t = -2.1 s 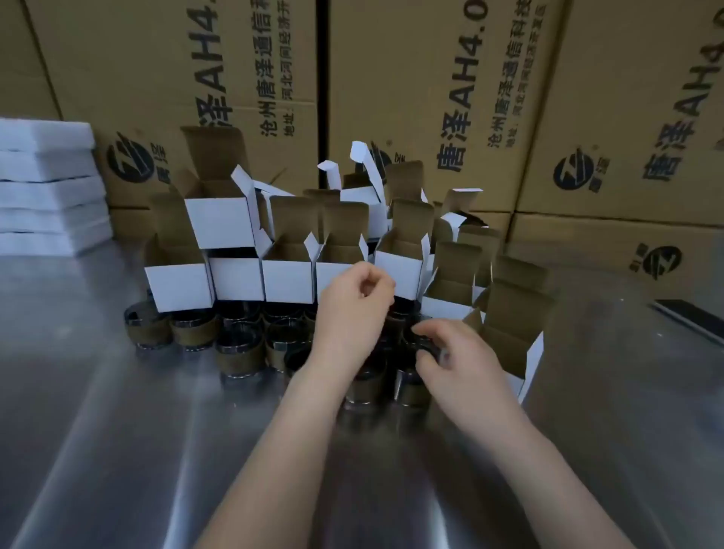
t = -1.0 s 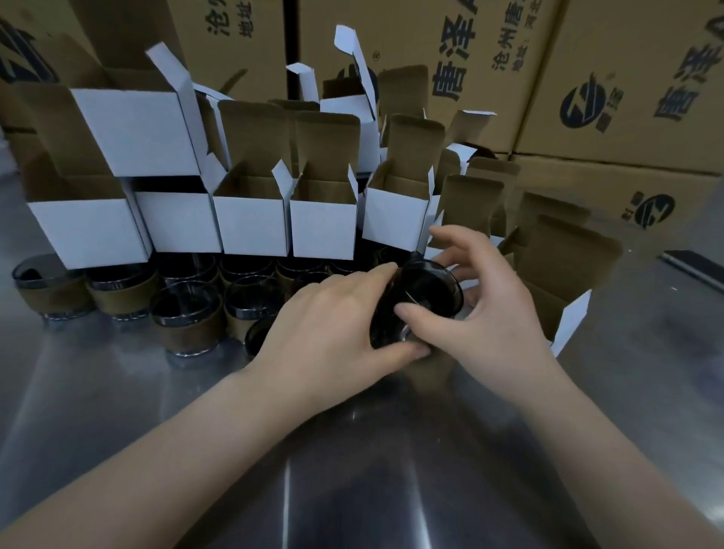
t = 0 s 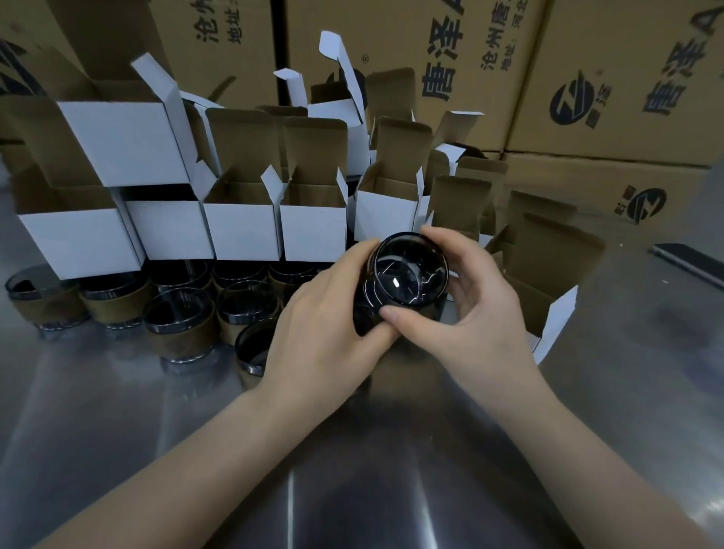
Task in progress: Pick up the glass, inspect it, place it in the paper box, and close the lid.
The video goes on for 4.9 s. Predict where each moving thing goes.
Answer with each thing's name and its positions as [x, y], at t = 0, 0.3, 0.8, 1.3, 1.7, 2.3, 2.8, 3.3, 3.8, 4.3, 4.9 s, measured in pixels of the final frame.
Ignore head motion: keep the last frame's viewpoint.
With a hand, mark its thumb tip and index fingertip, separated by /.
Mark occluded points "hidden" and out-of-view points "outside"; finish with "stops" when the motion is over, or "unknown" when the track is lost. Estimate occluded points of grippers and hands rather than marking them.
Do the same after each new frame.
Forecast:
smoky glass with brown band: [405, 275] [391, 259] [400, 268] [401, 280] [384, 312] [368, 319] [396, 308] [389, 286] [367, 281] [343, 263] [491, 225]
left hand: [401, 314]/[379, 240] [401, 302]/[365, 229] [429, 316]/[377, 234] [415, 321]/[367, 230] [400, 364]/[376, 272] [373, 374]/[335, 263] [381, 376]/[353, 305] [372, 342]/[385, 286] [353, 285]/[383, 263] [326, 267]/[344, 249] [470, 351]/[479, 295]
right hand: [381, 311]/[418, 230] [394, 306]/[424, 213] [434, 298]/[400, 227] [401, 308]/[423, 221] [371, 352]/[409, 225] [368, 365]/[372, 270] [367, 356]/[393, 266] [385, 319]/[392, 248] [350, 320]/[377, 225] [360, 295]/[367, 238] [517, 199]/[499, 202]

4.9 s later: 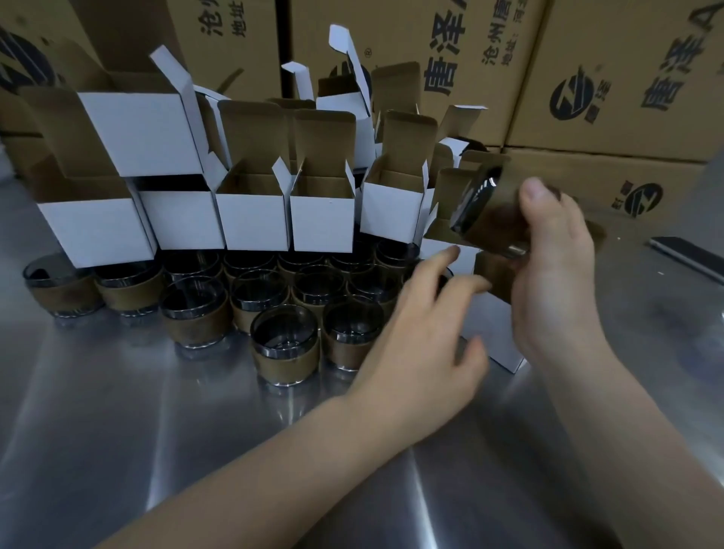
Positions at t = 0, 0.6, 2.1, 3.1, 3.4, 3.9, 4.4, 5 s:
smoky glass with brown band: [498, 213] [529, 226] [449, 295] [450, 307] hidden hidden hidden hidden
small white paper box: [498, 317] [510, 317] [456, 333] [453, 334] [458, 331] [446, 325] [451, 337] [450, 336]
left hand: [476, 334]/[484, 281] [499, 299]/[498, 272] [424, 323]/[418, 317] [408, 329]/[428, 300] [443, 356]/[464, 298] [460, 376]/[469, 319] [445, 311]/[424, 265] [419, 310]/[431, 287]
right hand: [523, 187]/[505, 192] [566, 189]/[526, 198] [421, 316]/[451, 280] [459, 298]/[454, 264] [491, 281]/[493, 251] [517, 255]/[495, 223] [490, 286]/[473, 276] [479, 307]/[468, 301]

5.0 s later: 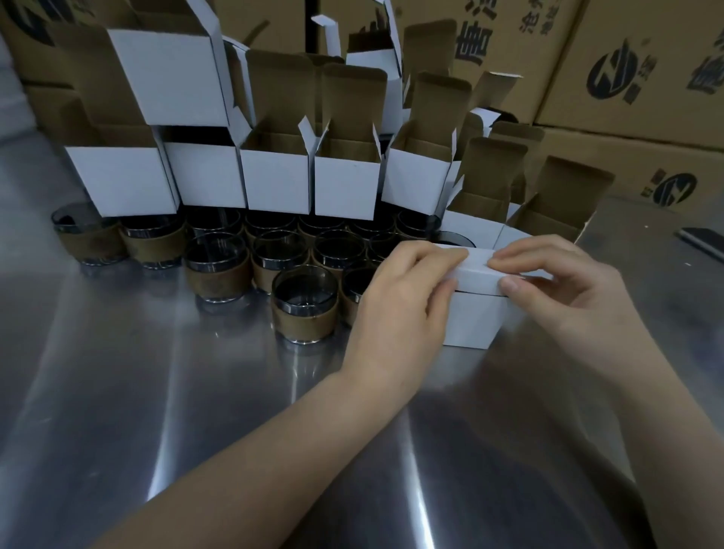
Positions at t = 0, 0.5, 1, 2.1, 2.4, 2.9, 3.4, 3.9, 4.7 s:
small white paper box: [473, 303] [471, 301] [476, 300] [597, 252] [602, 252] [618, 251] stops
smoky glass with brown band: [394, 254] [394, 254] [394, 254] hidden hidden [402, 261] [397, 264] [389, 231] [368, 217]
smoky glass with brown band: [304, 304] [304, 304] [304, 304] [304, 304] [304, 304] [283, 304] [235, 304] stops
left hand: [442, 277]/[455, 255] [451, 302]/[449, 283] [438, 303]/[453, 276] [401, 300]/[413, 290] [399, 296]/[410, 289] [385, 282]/[388, 273] [343, 274]/[339, 257] [391, 256]/[366, 206] [387, 252]/[340, 169]
right hand: [503, 279]/[492, 271] [492, 291]/[477, 285] [467, 308]/[481, 277] [606, 248]/[622, 228] [608, 197]/[582, 183] [386, 256]/[378, 209] [377, 264]/[389, 207] [365, 250]/[401, 168] [383, 249]/[384, 179]

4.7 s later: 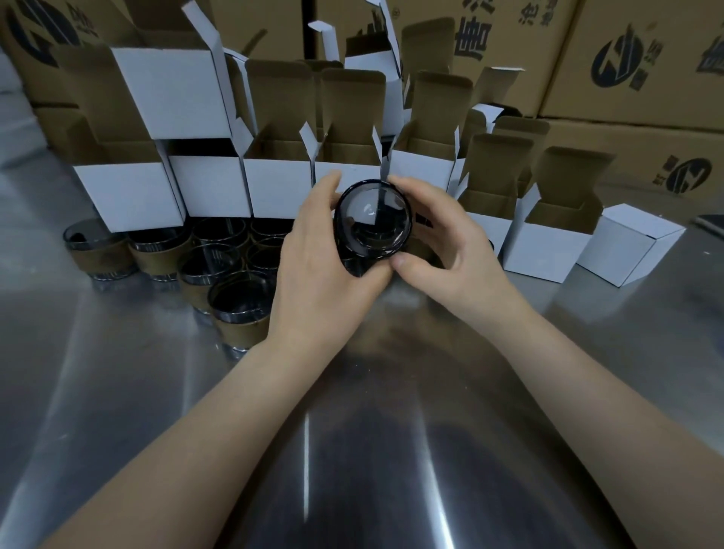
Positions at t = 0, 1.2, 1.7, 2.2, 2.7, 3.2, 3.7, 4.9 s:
smoky glass with brown band: [373, 221] [374, 226] [372, 221] [398, 201] [401, 200] [392, 208] [391, 218] [422, 200]
left hand: [394, 255]/[343, 174] [391, 251]/[354, 187] [419, 249]/[352, 191] [393, 244]/[356, 167] [382, 240]/[367, 203] [393, 209]/[354, 223] [365, 242]/[366, 200] [394, 210]/[381, 174]
right hand: [390, 253]/[388, 182] [360, 263]/[388, 189] [408, 202]/[357, 205] [391, 244]/[415, 169] [404, 218]/[419, 165] [380, 251]/[404, 159] [382, 229]/[389, 176] [424, 193]/[410, 188]

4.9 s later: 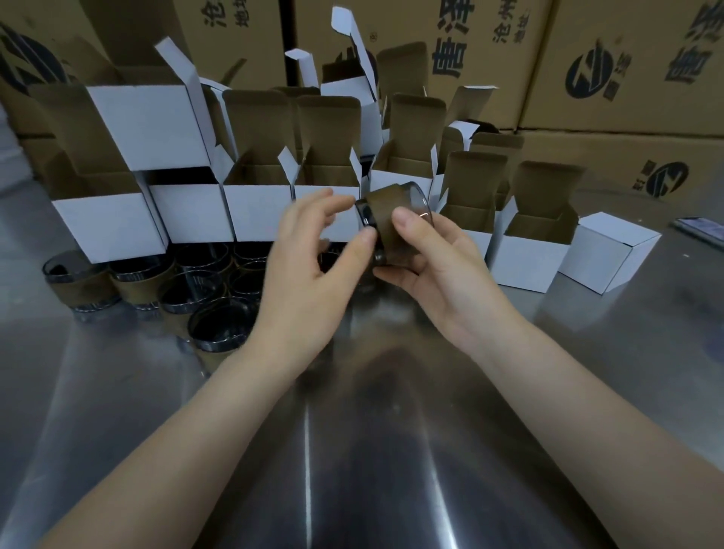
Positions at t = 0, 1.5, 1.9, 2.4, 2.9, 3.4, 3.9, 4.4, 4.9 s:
smoky glass with brown band: [394, 223] [419, 227] [421, 242] [417, 256] [414, 276] [409, 281] [410, 285] [405, 288] hidden
small white paper box: [328, 192] [409, 323] [414, 327] [413, 323] [420, 317] [418, 317] [417, 319] [403, 311] [407, 308]
left hand: [368, 233]/[356, 197] [408, 282]/[395, 245] [434, 295]/[393, 237] [438, 306]/[386, 240] [438, 336]/[393, 265] [433, 338]/[388, 256] [438, 336]/[387, 244] [420, 326]/[379, 254] [413, 333]/[411, 272]
right hand: [397, 215]/[387, 208] [403, 236]/[415, 179] [414, 258]/[403, 198] [405, 277]/[415, 225] [383, 303]/[421, 264] [380, 299]/[415, 282] [382, 303]/[406, 290] [440, 234]/[398, 231] [447, 243]/[441, 226]

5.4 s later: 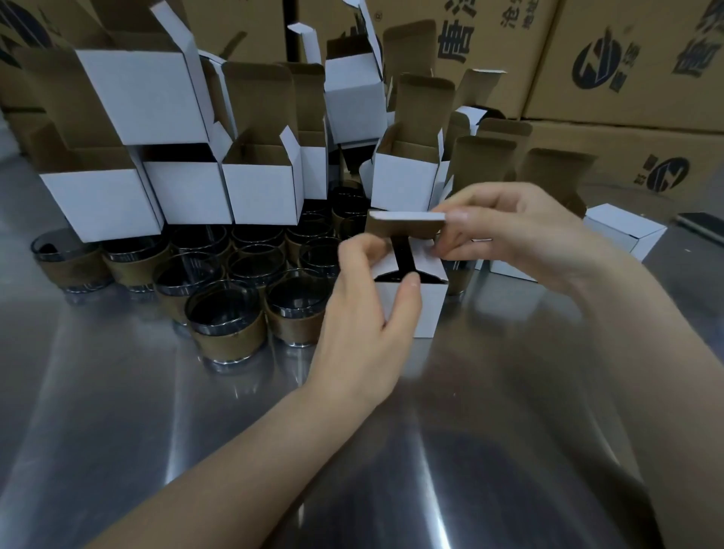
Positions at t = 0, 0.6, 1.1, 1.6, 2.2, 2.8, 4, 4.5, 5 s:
small white paper box: [409, 289] [409, 290] [406, 291] [406, 289] [434, 313] [607, 303] [602, 251] stops
smoky glass with brown band: [458, 275] [458, 275] [458, 275] [458, 275] [458, 275] [458, 275] [429, 260] [399, 253] [357, 249]
left hand: [414, 275]/[394, 244] [374, 261]/[385, 246] [369, 266]/[380, 254] [398, 291]/[390, 270] [396, 299]/[401, 277] [392, 308]/[407, 311] [390, 311]/[406, 308] [399, 305]/[379, 247] [410, 294]/[378, 236]
right hand: [435, 215]/[428, 220] [421, 269]/[417, 252] [418, 269]/[421, 257] [415, 276]/[417, 274] [415, 326]/[396, 258] [599, 307]/[584, 246] [409, 262]/[429, 220] [395, 267]/[403, 200] [376, 287]/[379, 175]

